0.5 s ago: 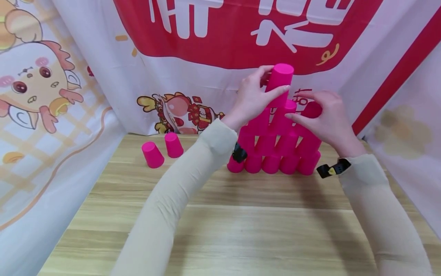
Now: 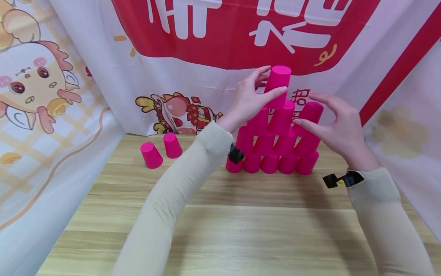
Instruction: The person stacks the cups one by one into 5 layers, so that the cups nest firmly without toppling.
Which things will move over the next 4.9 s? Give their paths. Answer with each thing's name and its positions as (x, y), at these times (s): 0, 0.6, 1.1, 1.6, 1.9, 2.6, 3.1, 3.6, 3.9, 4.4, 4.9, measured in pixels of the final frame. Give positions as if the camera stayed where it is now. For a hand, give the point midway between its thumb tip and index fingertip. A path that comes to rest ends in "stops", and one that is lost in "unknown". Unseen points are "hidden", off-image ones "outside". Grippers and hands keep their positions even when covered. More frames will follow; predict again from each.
pink plastic cup: (152, 155) (152, 155) (152, 155) (152, 155) (150, 155) (151, 147) (152, 145) (160, 145) stops
pink plastic cup: (173, 146) (173, 146) (173, 146) (173, 146) (173, 146) (173, 146) (173, 146) (177, 146) (178, 147) (177, 148) (184, 161)
left hand: (274, 79) (225, 103) (168, 137) (147, 144) (152, 142) (152, 138) (149, 139) (161, 139) stops
right hand: (300, 107) (276, 131) (232, 163) (194, 162) (184, 152) (181, 147) (182, 146) (176, 142) (171, 139) (171, 141) (178, 154)

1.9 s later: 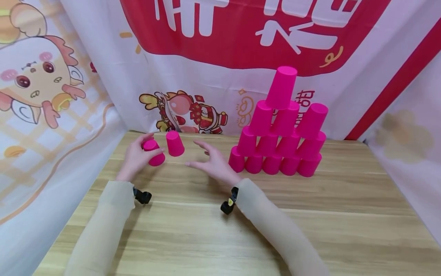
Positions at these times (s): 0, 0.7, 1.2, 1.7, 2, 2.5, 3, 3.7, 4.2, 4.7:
pink plastic cup: (154, 153) (155, 145) (155, 142) (164, 143) (164, 143) (164, 144) (164, 143) (165, 143) (165, 144) (169, 136)
pink plastic cup: (175, 143) (175, 143) (175, 143) (180, 145) (181, 145) (180, 147) (187, 159) (235, 155) (318, 98) (318, 86)
left hand: (155, 140) (155, 136) (152, 136) (163, 137) (162, 137) (161, 138) (162, 137) (162, 137) (162, 137) (168, 127)
right hand: (187, 150) (184, 146) (185, 144) (179, 141) (174, 137) (174, 139) (181, 152) (230, 147) (319, 87) (319, 73)

